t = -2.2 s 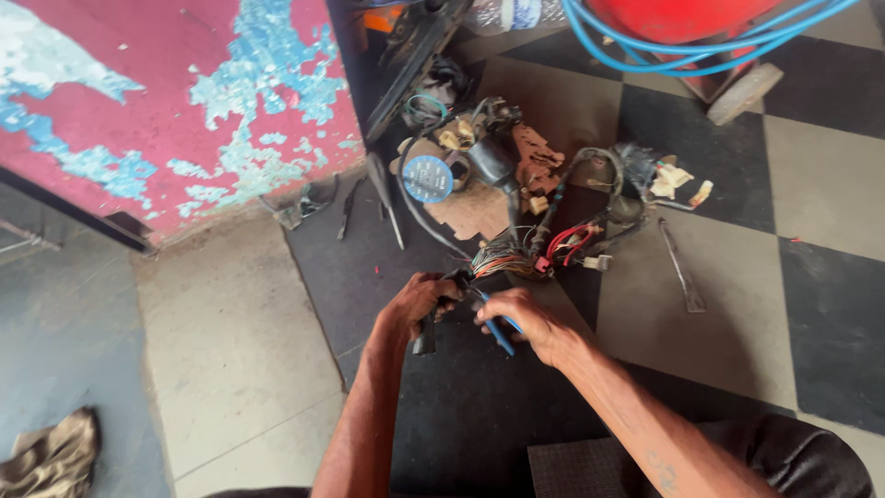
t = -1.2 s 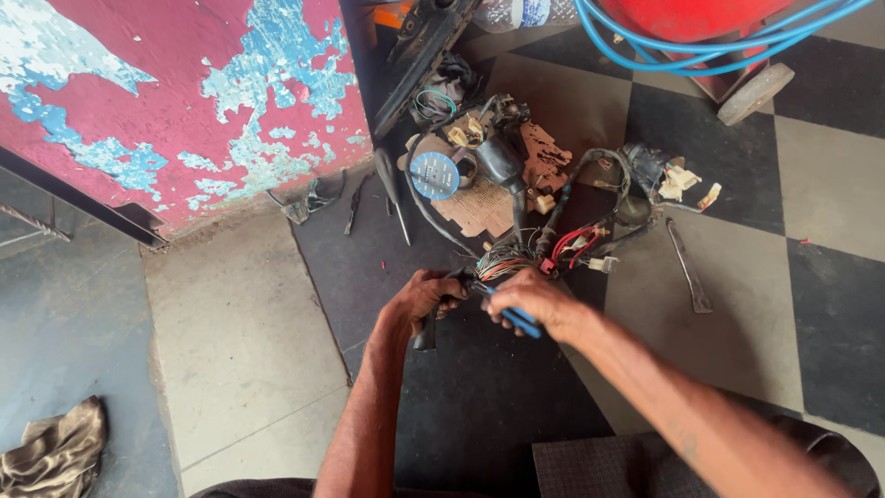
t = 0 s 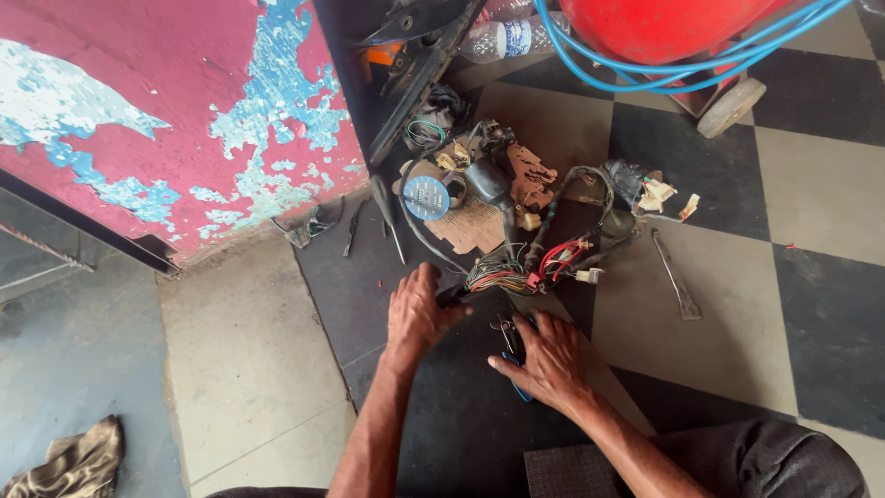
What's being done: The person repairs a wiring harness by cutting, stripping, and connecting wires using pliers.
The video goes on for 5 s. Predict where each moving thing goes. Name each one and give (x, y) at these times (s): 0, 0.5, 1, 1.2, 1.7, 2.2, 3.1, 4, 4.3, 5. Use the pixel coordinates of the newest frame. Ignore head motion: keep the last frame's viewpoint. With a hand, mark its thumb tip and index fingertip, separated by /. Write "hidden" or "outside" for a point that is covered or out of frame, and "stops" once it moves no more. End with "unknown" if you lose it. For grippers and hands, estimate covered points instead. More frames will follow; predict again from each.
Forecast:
blue-handled pliers: (516, 351) (522, 346) (522, 346) (522, 346) (522, 346) (522, 346) (522, 346) (521, 342) (519, 340) (490, 370)
wiring harness with connectors: (528, 270) (537, 257) (538, 258) (539, 254) (540, 251) (541, 246) (543, 253) (524, 257) stops
left hand: (467, 315)/(435, 276) (462, 314)/(447, 297) (464, 295)/(460, 281) (474, 289)/(468, 282) (481, 311)/(473, 317) (487, 307)/(478, 323) (458, 284)/(438, 275) (445, 286)/(443, 280) (446, 290)/(441, 283) (442, 294)/(442, 287)
right hand: (494, 363)/(517, 314) (484, 299)/(482, 261) (479, 297)/(474, 283) (475, 281)/(470, 265) (465, 259)/(484, 270) (463, 244)/(482, 261) (516, 299)/(527, 270) (526, 374)/(532, 319) (534, 341)/(530, 325) (509, 403)/(481, 323)

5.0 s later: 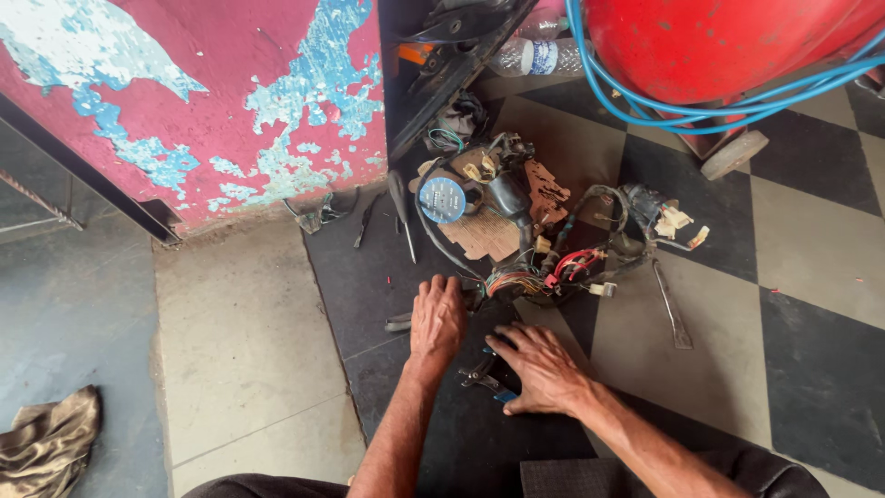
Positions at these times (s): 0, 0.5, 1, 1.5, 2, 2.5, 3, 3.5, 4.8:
blue-handled pliers: (494, 379) (515, 360) (503, 362) (492, 338) (495, 326) (511, 337) (513, 320) (503, 323) (490, 336)
wiring harness with connectors: (543, 271) (537, 273) (539, 273) (542, 272) (542, 270) (545, 290) (550, 278) stops
left hand: (456, 299)/(456, 291) (461, 301)/(461, 297) (462, 315)/(457, 312) (463, 289)/(464, 296) (459, 276)/(452, 275) (462, 288)/(470, 296) (474, 276)/(478, 288) (475, 273)/(480, 283) (478, 279)/(484, 287)
right hand: (508, 414)/(489, 332) (520, 356)/(491, 345) (493, 358)/(483, 354) (483, 327)/(478, 327) (488, 312)/(483, 310) (489, 325)/(493, 326) (495, 306)/(493, 309) (487, 303)/(483, 303) (481, 316)/(470, 311)

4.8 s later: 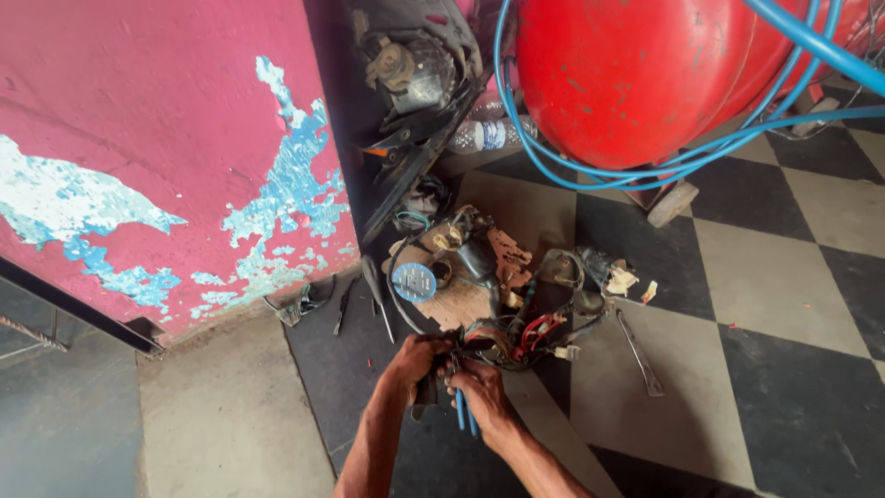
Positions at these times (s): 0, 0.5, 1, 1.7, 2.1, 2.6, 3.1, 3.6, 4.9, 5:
blue-handled pliers: (462, 397) (468, 393) (485, 389) (463, 405) (465, 390) (471, 379) (468, 375) (468, 379) (478, 385) (482, 382)
left hand: (448, 342)/(454, 348) (443, 342)/(451, 348) (448, 352)/(451, 354) (443, 348)/(450, 354) (449, 341)/(459, 344) (455, 325)/(461, 329) (451, 330)/(457, 336) (443, 339)/(448, 339) (437, 363)/(436, 363) (434, 365)/(434, 363)
right hand: (452, 378)/(442, 374) (455, 375)/(444, 370) (512, 347)/(472, 370) (453, 396)/(445, 392) (457, 374)/(453, 371) (458, 359)/(451, 354) (465, 356)/(459, 351) (460, 366)/(450, 361) (460, 375)/(457, 372) (459, 375)/(451, 372)

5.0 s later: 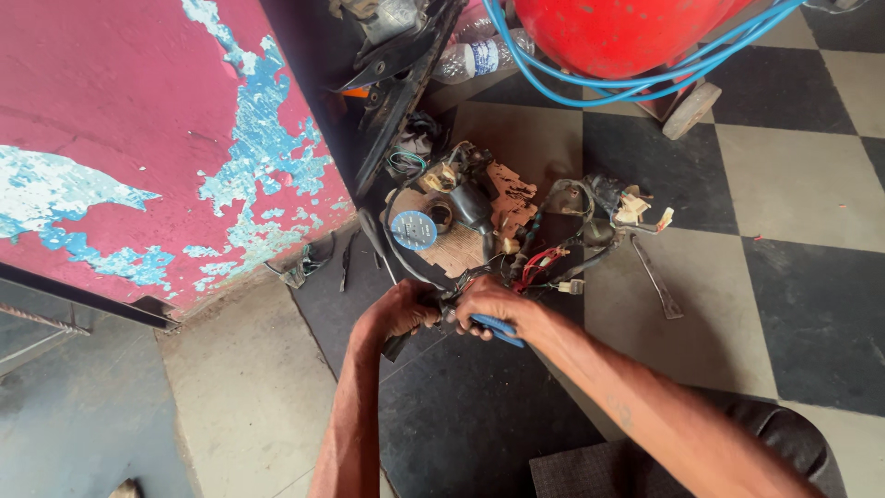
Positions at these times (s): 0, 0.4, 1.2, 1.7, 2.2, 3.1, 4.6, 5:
blue-handled pliers: (489, 326) (502, 370) (498, 345) (460, 358) (458, 348) (459, 348) (460, 335) (453, 351)
left hand: (437, 315)/(438, 313) (439, 305)/(442, 311) (432, 306)/(438, 305) (431, 301)/(441, 305) (433, 303)/(441, 304) (434, 304)/(441, 304) (427, 305)/(432, 308) (422, 304)/(429, 309)
right hand: (464, 322)/(457, 319) (487, 346)/(484, 336) (508, 365)/(510, 350) (454, 347)/(452, 354) (451, 335)/(446, 340) (457, 336)/(445, 338) (454, 321)/(440, 327) (441, 336)/(438, 344)

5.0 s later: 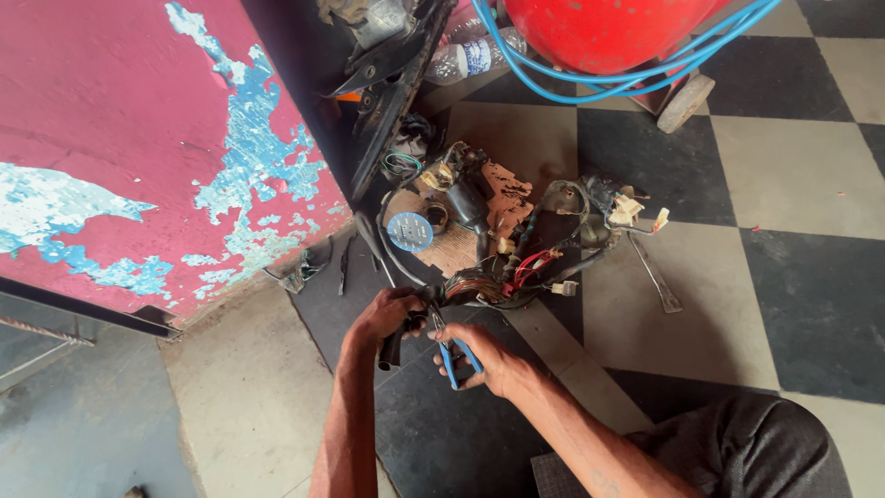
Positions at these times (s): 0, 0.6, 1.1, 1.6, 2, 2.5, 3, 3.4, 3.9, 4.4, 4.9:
right hand: (438, 336)/(436, 344) (432, 327)/(429, 336) (438, 328)/(437, 341) (444, 329)/(431, 337) (444, 334)/(429, 344) (440, 322)/(421, 329) (442, 320)/(435, 335) (445, 320)/(433, 333) (439, 320)/(422, 330) (440, 314)/(427, 328) (444, 316)/(440, 324)

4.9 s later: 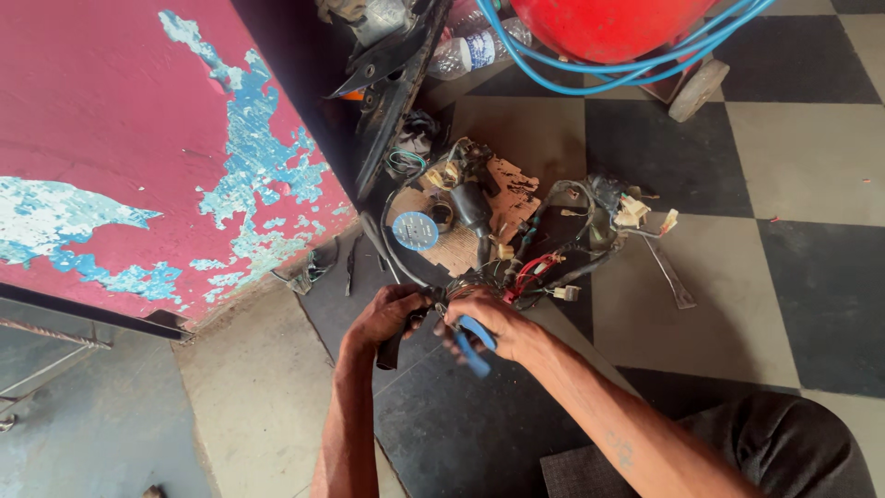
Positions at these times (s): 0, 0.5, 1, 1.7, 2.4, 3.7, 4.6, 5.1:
blue-handled pliers: (467, 336) (465, 356) (493, 359) (459, 351) (445, 342) stops
left hand: (423, 298)/(431, 305) (416, 293)/(425, 306) (415, 299)/(422, 306) (410, 293)/(421, 305) (407, 288)/(416, 306) (415, 294)/(424, 300) (411, 295)/(418, 300) (409, 291)/(420, 297)
right hand: (449, 315)/(444, 323) (455, 360)/(468, 331) (495, 397)/(496, 320) (468, 335)/(433, 339) (452, 320)/(425, 331) stops

